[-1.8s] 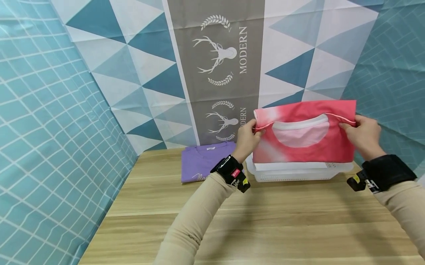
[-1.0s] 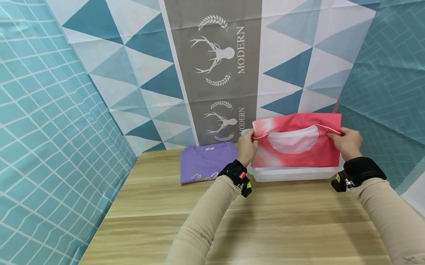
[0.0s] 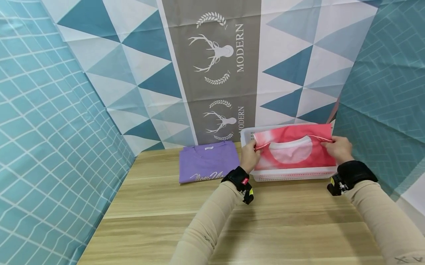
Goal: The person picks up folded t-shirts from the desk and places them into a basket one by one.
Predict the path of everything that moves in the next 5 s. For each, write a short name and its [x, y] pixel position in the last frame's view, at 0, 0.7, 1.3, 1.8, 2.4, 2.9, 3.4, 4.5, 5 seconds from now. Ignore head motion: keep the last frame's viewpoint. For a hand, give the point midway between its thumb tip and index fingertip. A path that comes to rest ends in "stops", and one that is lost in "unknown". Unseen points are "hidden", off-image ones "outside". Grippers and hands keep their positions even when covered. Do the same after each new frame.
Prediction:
pink and white folded t-shirt: [294, 149] [291, 151] [284, 152] [284, 152] [286, 156] stops
left hand: [258, 149] [258, 153] [256, 151] [253, 151] [251, 154] [250, 155] [238, 156] [172, 180] [177, 178]
right hand: [327, 140] [320, 144] [306, 145] [307, 144] [316, 142] [300, 142] [265, 151] [240, 177] [234, 172]

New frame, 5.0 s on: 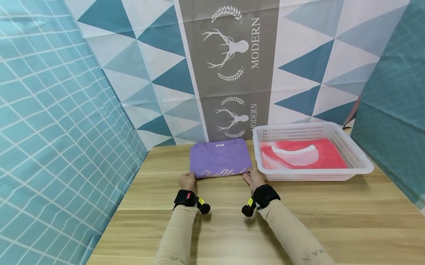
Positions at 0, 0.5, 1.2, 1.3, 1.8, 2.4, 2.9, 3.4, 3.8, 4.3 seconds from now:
purple folded t-shirt: [221, 159] [221, 160] [221, 166] [222, 168] [224, 181] [224, 180] [226, 184] [231, 209] [232, 213] [234, 215]
left hand: [188, 174] [188, 177] [188, 183] [188, 186] [188, 202] [187, 183] [188, 189] [188, 214] [191, 207] [192, 199]
right hand: [245, 171] [248, 171] [248, 182] [248, 183] [253, 196] [254, 182] [254, 186] [263, 210] [262, 198] [263, 194]

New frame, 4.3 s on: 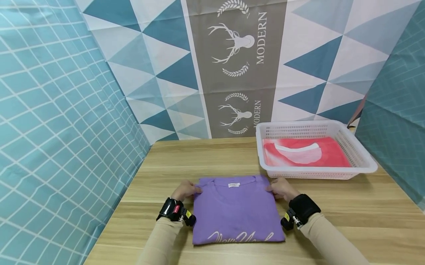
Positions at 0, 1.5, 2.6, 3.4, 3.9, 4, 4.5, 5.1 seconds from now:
purple folded t-shirt: [236, 210] [255, 227] [255, 225] [256, 225] [257, 224] [256, 224] [258, 221] [259, 214]
left hand: [194, 194] [217, 200] [216, 198] [215, 203] [212, 203] stops
right hand: [265, 191] [279, 203] [281, 197] [285, 199] [288, 202] [289, 202] [291, 204] [294, 199]

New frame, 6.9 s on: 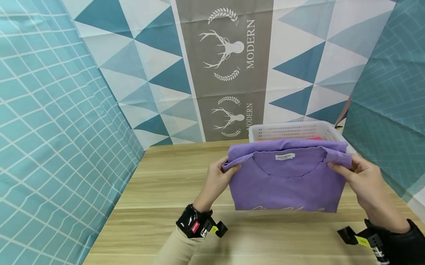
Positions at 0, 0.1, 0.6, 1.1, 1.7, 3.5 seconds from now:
purple folded t-shirt: [288, 176] [291, 173] [303, 157] [308, 147] [313, 137] [303, 145]
left hand: [237, 164] [241, 162] [252, 147] [259, 136] [264, 126] [269, 137]
right hand: [329, 161] [333, 156] [343, 137] [351, 125] [356, 113] [340, 133]

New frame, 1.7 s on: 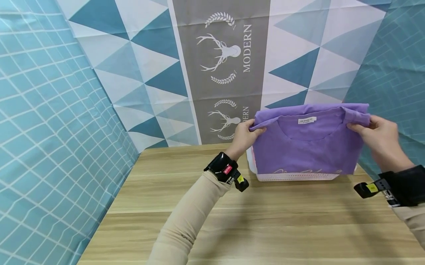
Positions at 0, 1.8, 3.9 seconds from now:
purple folded t-shirt: [309, 140] [299, 147] [289, 152]
left hand: [261, 129] [265, 139] [269, 169]
right hand: [350, 117] [334, 136] [305, 162]

